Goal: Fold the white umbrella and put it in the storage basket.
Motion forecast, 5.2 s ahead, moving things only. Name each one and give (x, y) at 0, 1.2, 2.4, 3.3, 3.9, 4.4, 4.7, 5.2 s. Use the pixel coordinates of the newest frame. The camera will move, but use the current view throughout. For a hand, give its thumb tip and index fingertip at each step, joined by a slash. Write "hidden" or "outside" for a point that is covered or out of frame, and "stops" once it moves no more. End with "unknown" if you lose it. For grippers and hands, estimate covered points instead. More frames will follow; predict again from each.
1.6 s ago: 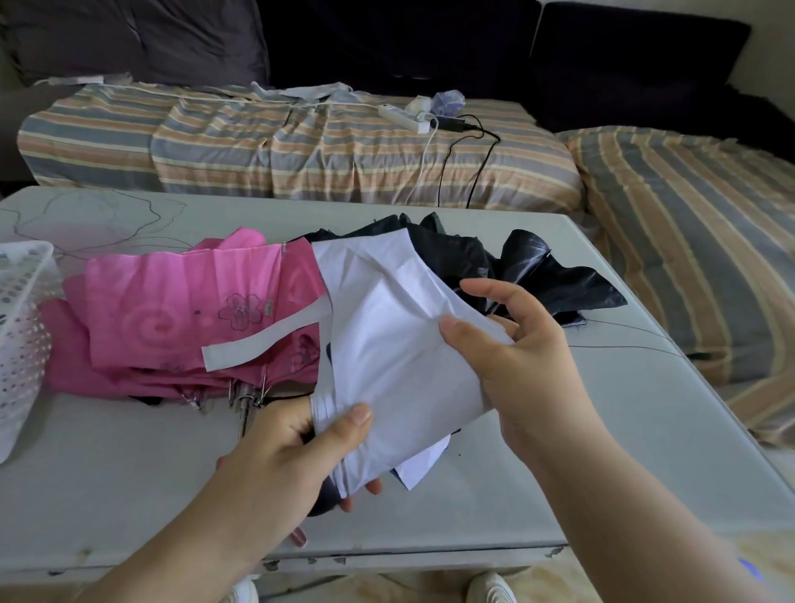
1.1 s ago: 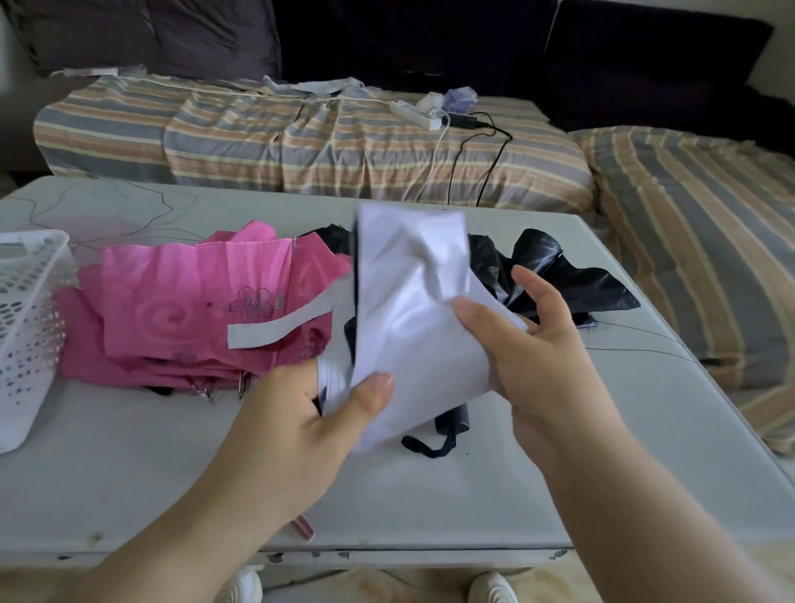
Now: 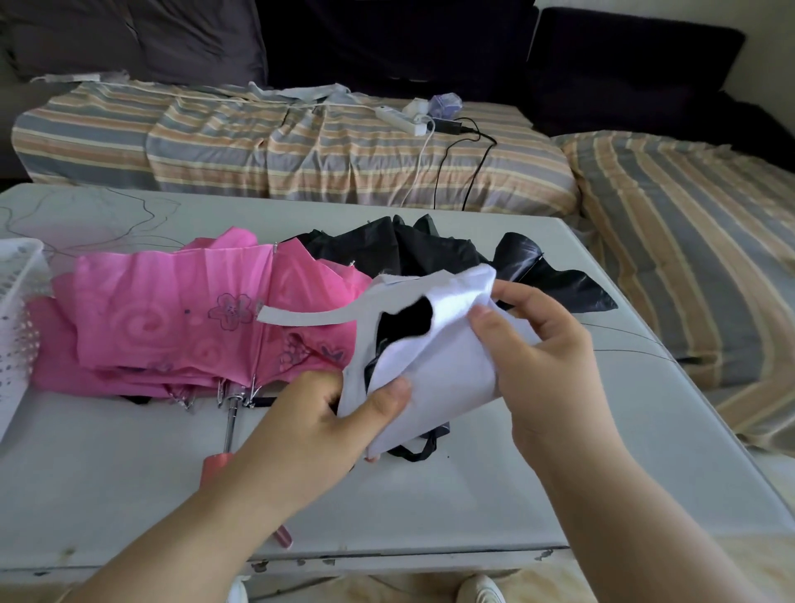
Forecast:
white folding umbrella: (422, 361) (444, 467) (405, 374) (421, 373) (416, 379) (413, 387) (411, 379) (400, 401)
left hand: (418, 379)/(374, 436) (406, 456)/(350, 474) (408, 387)/(415, 427) (420, 374)/(431, 463) (417, 396)/(395, 457) (405, 364)/(424, 463) (410, 364)/(390, 446) (415, 371)/(443, 397)
right hand: (466, 305)/(468, 288) (420, 404)/(441, 408) (435, 328)/(470, 291) (438, 321)/(493, 280) (427, 310)/(477, 262) (436, 320)/(442, 272) (424, 325)/(451, 273) (426, 345)/(433, 301)

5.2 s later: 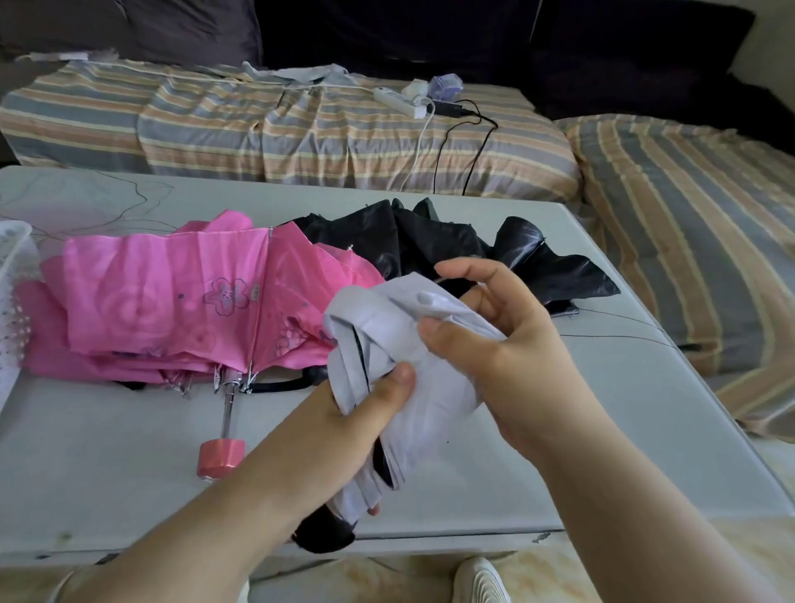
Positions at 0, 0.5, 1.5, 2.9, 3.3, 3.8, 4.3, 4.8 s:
white folding umbrella: (400, 385) (394, 383) (395, 365) (397, 355) (381, 350) (373, 346) (358, 357) (385, 431)
left hand: (416, 354)/(445, 381) (398, 372)/(408, 435) (390, 367)/(356, 415) (386, 415)/(406, 324) (375, 405)/(379, 300) (355, 388)/(360, 319) (348, 401)/(353, 351) (356, 471)/(381, 418)
right hand: (427, 328)/(434, 282) (424, 321)/(425, 276) (477, 344)/(436, 267) (513, 276)/(408, 319) (426, 330)/(393, 339) (404, 360)/(396, 376) (442, 391)/(390, 373) (412, 374)/(419, 385)

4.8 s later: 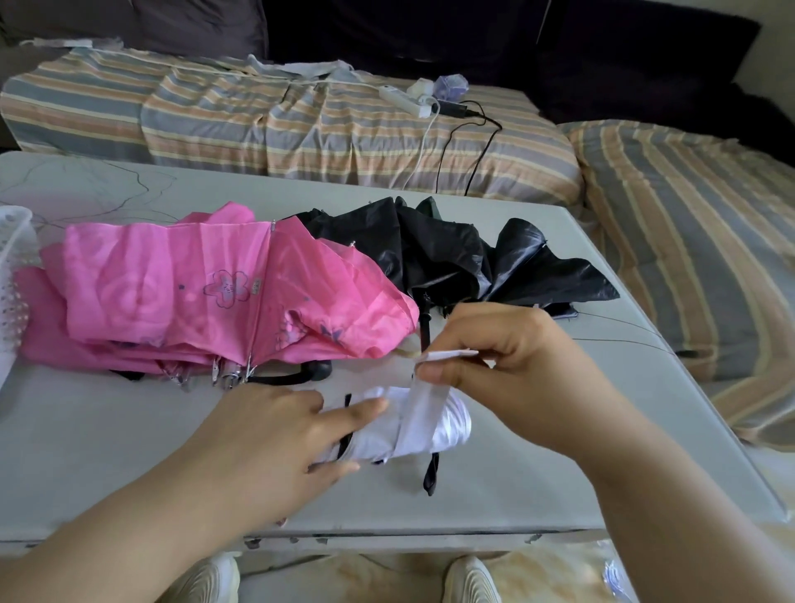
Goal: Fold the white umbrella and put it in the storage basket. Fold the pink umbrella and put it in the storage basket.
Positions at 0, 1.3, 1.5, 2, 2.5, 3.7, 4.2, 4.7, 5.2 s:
white folding umbrella: (385, 426) (361, 409) (350, 392) (363, 392) (334, 334) outside outside stops
pink folding umbrella: (217, 297) (217, 297) (217, 297) (217, 297) (217, 297) (217, 297) (225, 298) (238, 305) (243, 305)
left hand: (355, 466)/(380, 414) (369, 452)/(374, 404) (365, 420)/(336, 416) (350, 434)/(352, 396) (338, 394)/(322, 306) outside (183, 320)/(172, 325) (239, 343)/(211, 315) (223, 332)/(219, 332)
right hand: (414, 371)/(421, 381) (387, 340)/(410, 359) (406, 344)/(406, 361) (394, 361)/(413, 357) (351, 291)/(397, 247) outside (238, 309)/(268, 325) (214, 326)/(253, 327) (222, 329)/(270, 350)

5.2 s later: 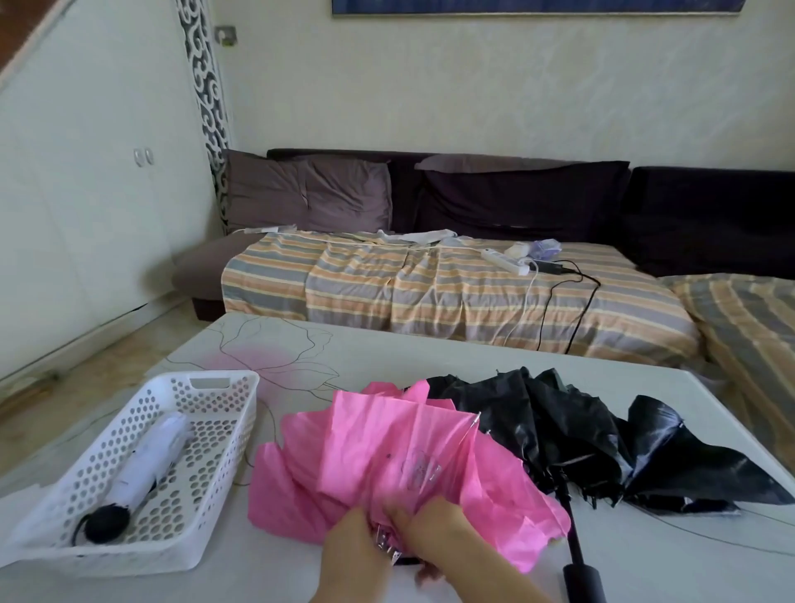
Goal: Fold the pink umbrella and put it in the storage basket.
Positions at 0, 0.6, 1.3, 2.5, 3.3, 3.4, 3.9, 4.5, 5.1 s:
pink folding umbrella: (404, 470) (532, 360) (556, 402) (561, 424) (609, 423) (601, 420) (592, 412) (569, 414) (585, 419)
left hand: (397, 500)/(387, 495) (501, 488)/(507, 449) (563, 532)/(562, 495) (557, 520)/(577, 532) (630, 596)/(568, 590) (621, 602)/(573, 596) (577, 532)/(575, 573) (585, 530)/(585, 572) (594, 533)/(594, 572)
right hand: (392, 494)/(420, 515) (483, 436)/(495, 436) (544, 439)/(571, 437) (556, 449)/(628, 388) (594, 443)/(616, 407) (579, 443)/(607, 406) (577, 454)/(596, 411) (558, 468)/(567, 430) (573, 461)/(584, 423)

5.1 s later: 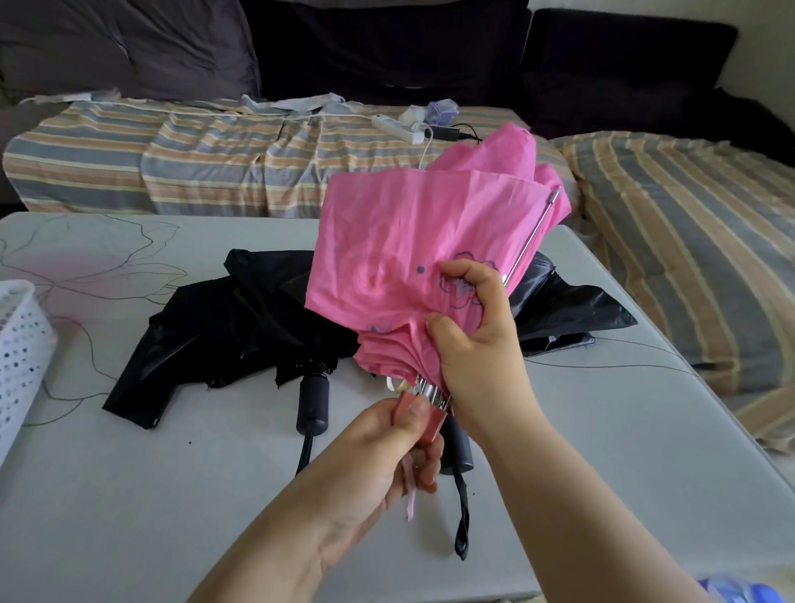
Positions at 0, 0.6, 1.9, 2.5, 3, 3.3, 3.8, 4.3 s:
pink folding umbrella: (441, 267) (426, 273) (352, 350) (342, 348) (339, 310) (335, 294) (339, 288) (340, 295)
left hand: (440, 389)/(445, 427) (409, 387)/(416, 398) (345, 385)/(304, 342) (333, 376)/(325, 354) (325, 363)/(289, 299) (302, 349)/(260, 276) (312, 362)/(310, 309) (334, 370)/(366, 367)
right hand: (428, 317)/(435, 269) (415, 334)/(419, 303) (373, 385)/(329, 372) (414, 377)/(415, 324) (455, 331)/(448, 294) (469, 347)/(472, 263) (432, 314)/(414, 315) (341, 316)/(310, 297)

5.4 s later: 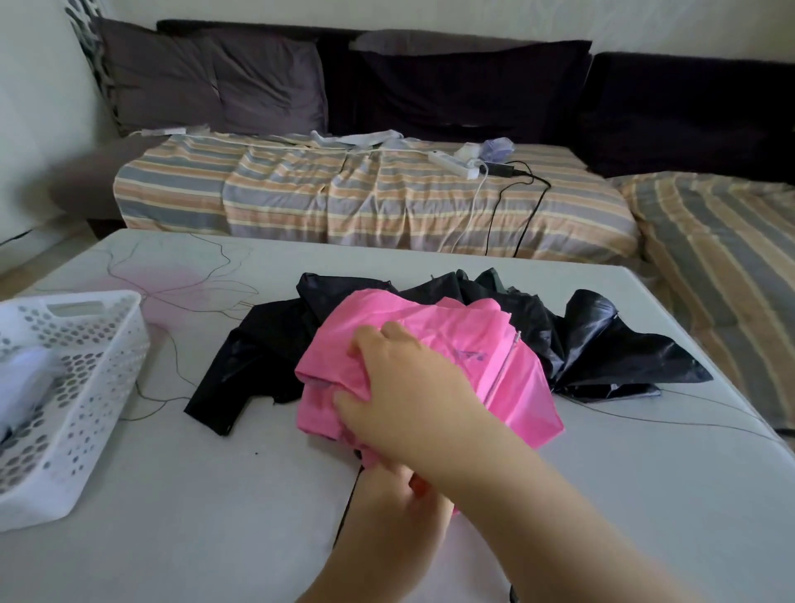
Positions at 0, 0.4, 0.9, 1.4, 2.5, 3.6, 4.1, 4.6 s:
pink folding umbrella: (429, 373) (421, 408) (420, 399) (402, 395) (412, 367) (394, 361) (401, 359) (412, 354)
left hand: (432, 477)/(430, 496) (449, 480)/(417, 507) (433, 467)/(420, 511) (400, 437)/(391, 478) (401, 429)/(417, 460) (384, 420)/(394, 433) (391, 424)/(395, 433) (362, 402)/(358, 421)
right hand: (334, 377)/(348, 345) (355, 323)/(315, 328) (308, 364)/(311, 369) (426, 332)/(410, 321) (399, 431)/(385, 381) (391, 430)/(425, 420) (445, 423)/(442, 407) (552, 371)/(554, 327)

